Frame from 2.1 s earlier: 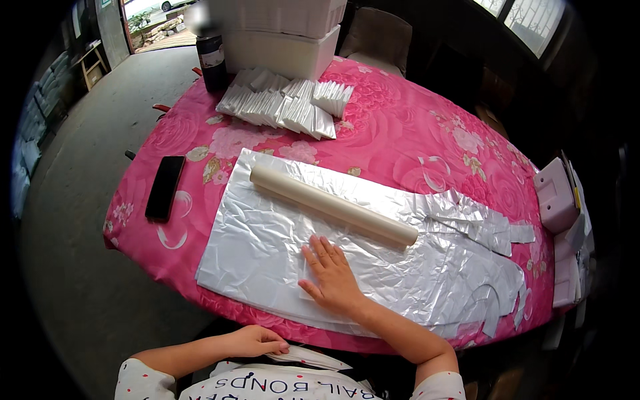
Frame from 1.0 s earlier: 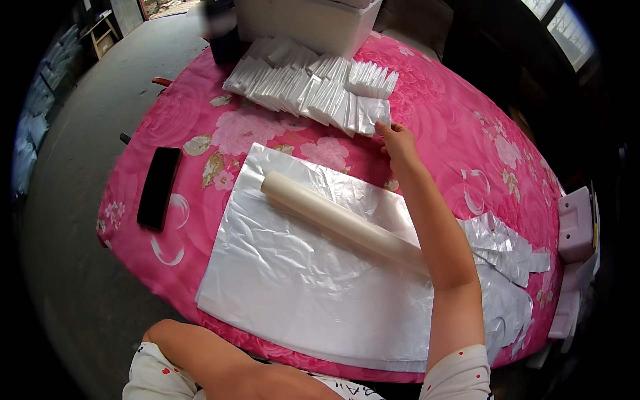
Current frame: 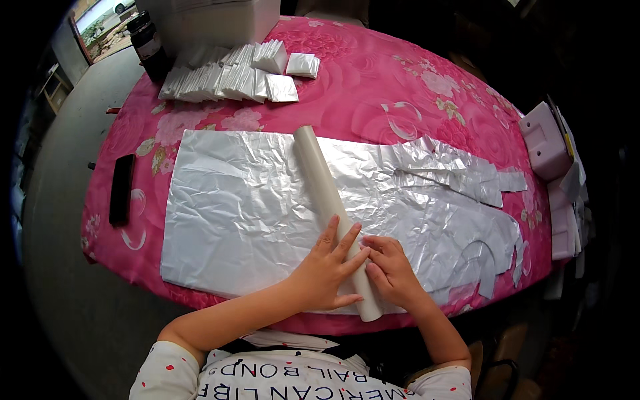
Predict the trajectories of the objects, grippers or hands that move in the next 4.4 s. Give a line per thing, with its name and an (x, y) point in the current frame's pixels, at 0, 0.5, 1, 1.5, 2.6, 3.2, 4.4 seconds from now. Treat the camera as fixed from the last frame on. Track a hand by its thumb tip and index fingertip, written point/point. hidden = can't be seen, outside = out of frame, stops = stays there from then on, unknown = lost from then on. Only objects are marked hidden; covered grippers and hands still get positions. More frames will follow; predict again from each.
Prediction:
cream plastic tube: (333, 215) (363, 232) (365, 236) (365, 239) (372, 247) (370, 249) (363, 255)
thin white plastic bag: (345, 210) (341, 217) (344, 214) (340, 224) (344, 222) (337, 214) (300, 206)
left hand: (361, 296)/(370, 250) (372, 312)/(378, 275) (374, 314)/(380, 276) (362, 271)/(361, 270) (360, 270)/(362, 231) (356, 270)/(356, 231) (292, 228)/(281, 188)
right hand: (368, 267)/(363, 246) (466, 231)/(468, 216) (488, 228)/(490, 230) (357, 301)/(358, 295) (358, 328)/(370, 325) (367, 227)/(372, 228) (268, 257)/(271, 187)

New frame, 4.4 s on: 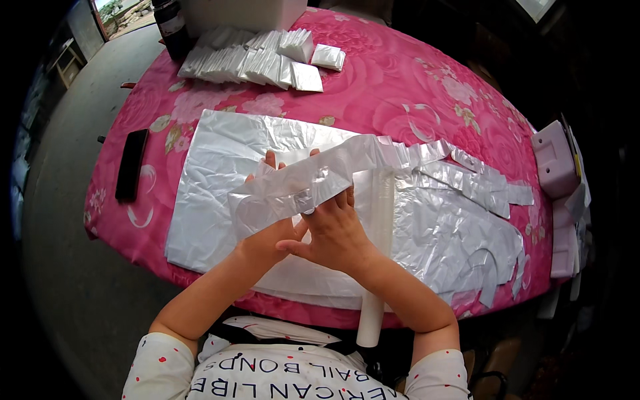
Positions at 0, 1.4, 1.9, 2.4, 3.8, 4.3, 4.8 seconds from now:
cream plastic tube: (380, 250) (377, 248) (364, 247) (246, 228) (279, 206) (266, 265) (261, 280)
thin white plastic bag: (320, 195) (316, 204) (305, 212) (252, 205) (289, 185) (277, 249) (272, 266)
left hand: (308, 216)/(301, 176) (367, 190)/(370, 160) (303, 211)/(301, 173) (192, 249)/(185, 220) (231, 299)/(262, 297) (238, 301)/(254, 309) (232, 310)/(250, 324)
right hand: (282, 243)/(296, 172) (365, 266)/(367, 230) (361, 281)/(363, 240) (261, 255)/(244, 224) (240, 245)/(245, 212) (310, 185)/(319, 172) (323, 205)/(326, 208)

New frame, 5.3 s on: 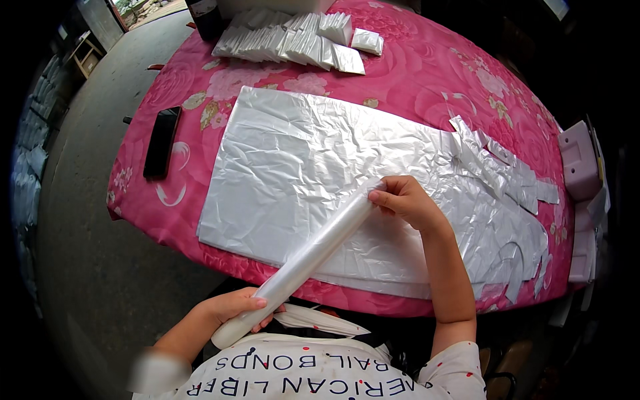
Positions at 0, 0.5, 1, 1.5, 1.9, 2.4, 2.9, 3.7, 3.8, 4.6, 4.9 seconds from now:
cream plastic tube: (298, 266) (269, 293) (326, 236) (342, 228) (343, 229) (417, 167) (355, 244) (363, 154) stops
thin white plastic bag: (312, 250) (399, 208) (362, 213) (363, 206) (362, 207) (357, 209) (353, 211) (352, 216) (350, 216) (351, 237) (355, 205)
left hand: (264, 303)/(282, 311) (232, 327)/(240, 314) (298, 243)/(319, 219) (327, 304)/(350, 265) (335, 314)/(357, 273) unknown
right hand: (370, 194)/(371, 201) (455, 152)/(453, 158) (404, 149)/(408, 159) (396, 151)/(396, 156) (365, 263)/(364, 225) (435, 206)/(438, 173) (397, 260)/(383, 233) (387, 229)/(369, 196) (381, 249)/(358, 222) (364, 248)/(360, 241) (366, 217)/(365, 228)

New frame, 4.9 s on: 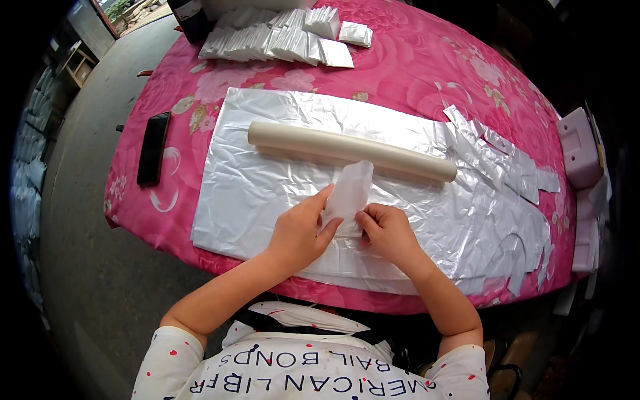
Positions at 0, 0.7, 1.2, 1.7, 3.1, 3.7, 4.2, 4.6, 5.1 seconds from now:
thin white plastic bag: (348, 202) (348, 195) (346, 187) (343, 237) (345, 210) (345, 206) (335, 202) (255, 289) (345, 128)
left hand: (335, 225)/(333, 193) (347, 254)/(340, 208) (330, 226)/(341, 203) (325, 268)/(340, 251) (359, 232)/(340, 179) (349, 233)/(328, 179) (289, 311)/(300, 304) (281, 301)/(286, 291) (284, 296)/(290, 285)
right hand: (359, 215)/(359, 226) (359, 227)/(368, 197) (364, 223)/(350, 199) (360, 251)/(345, 240) (354, 225)/(364, 219) (361, 225)/(368, 219) (310, 227)/(313, 187) (259, 309)/(245, 269) (359, 129)/(357, 108)

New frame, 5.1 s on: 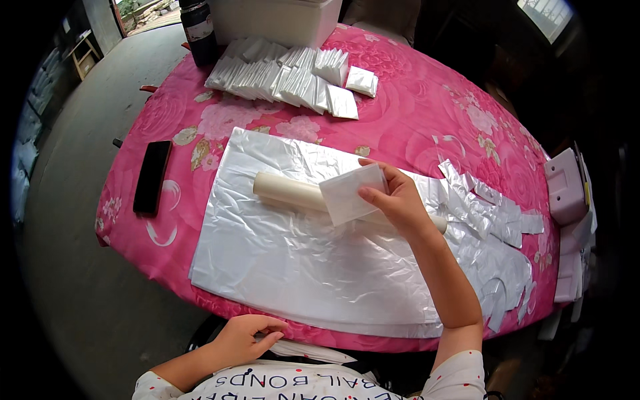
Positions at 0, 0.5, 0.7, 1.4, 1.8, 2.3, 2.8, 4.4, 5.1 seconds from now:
cream plastic tube: (345, 203) (345, 203) (345, 203) (367, 252) (400, 273) (401, 271) (411, 275) (403, 281) (405, 282)
thin white plastic bag: (353, 194) (363, 115) stops
thin white plastic bag: (360, 245) (360, 245) (360, 245) (360, 245) (360, 245) (368, 232) (384, 244) (372, 240) (370, 237)
left hand: (280, 336)/(286, 326) (289, 336)/(294, 326) (290, 337)/(295, 326) (349, 319)/(359, 282) (406, 310)/(414, 270) (410, 308)/(414, 278) (416, 303)/(417, 278) (382, 298)/(390, 262) (386, 297)/(392, 261)
right hand: (363, 189)/(362, 166) (377, 112)/(374, 118) (373, 136)/(387, 129) (381, 296)/(385, 270) (428, 273)/(437, 247) (498, 264)/(500, 261) (423, 306)/(424, 300) (383, 346)/(390, 340) (431, 190)/(420, 185)

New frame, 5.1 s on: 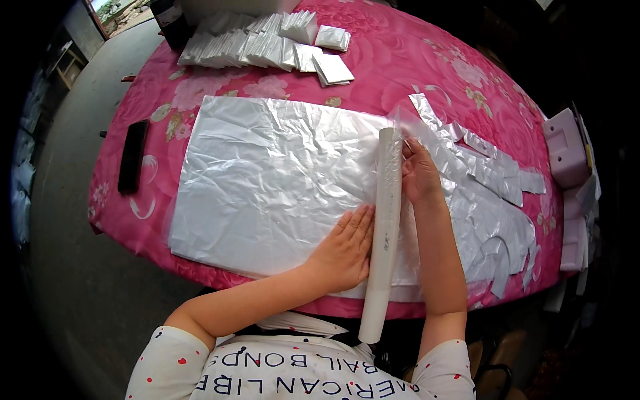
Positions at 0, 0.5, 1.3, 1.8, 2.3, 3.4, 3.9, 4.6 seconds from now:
cream plastic tube: (386, 235) (386, 235) (386, 235) (385, 238) (383, 242) (231, 221) (196, 223) (230, 187)
thin white plastic bag: (350, 192) (352, 191) (301, 195) (301, 193) (303, 199) (235, 182) (205, 175) (250, 135)
right hand: (412, 138)/(400, 133) (528, 147)/(525, 133) (321, 233)/(315, 199) (377, 259)/(385, 221) (376, 267)/(383, 226) (227, 239)/(215, 207) (170, 225)/(163, 195) (208, 208)/(214, 193)

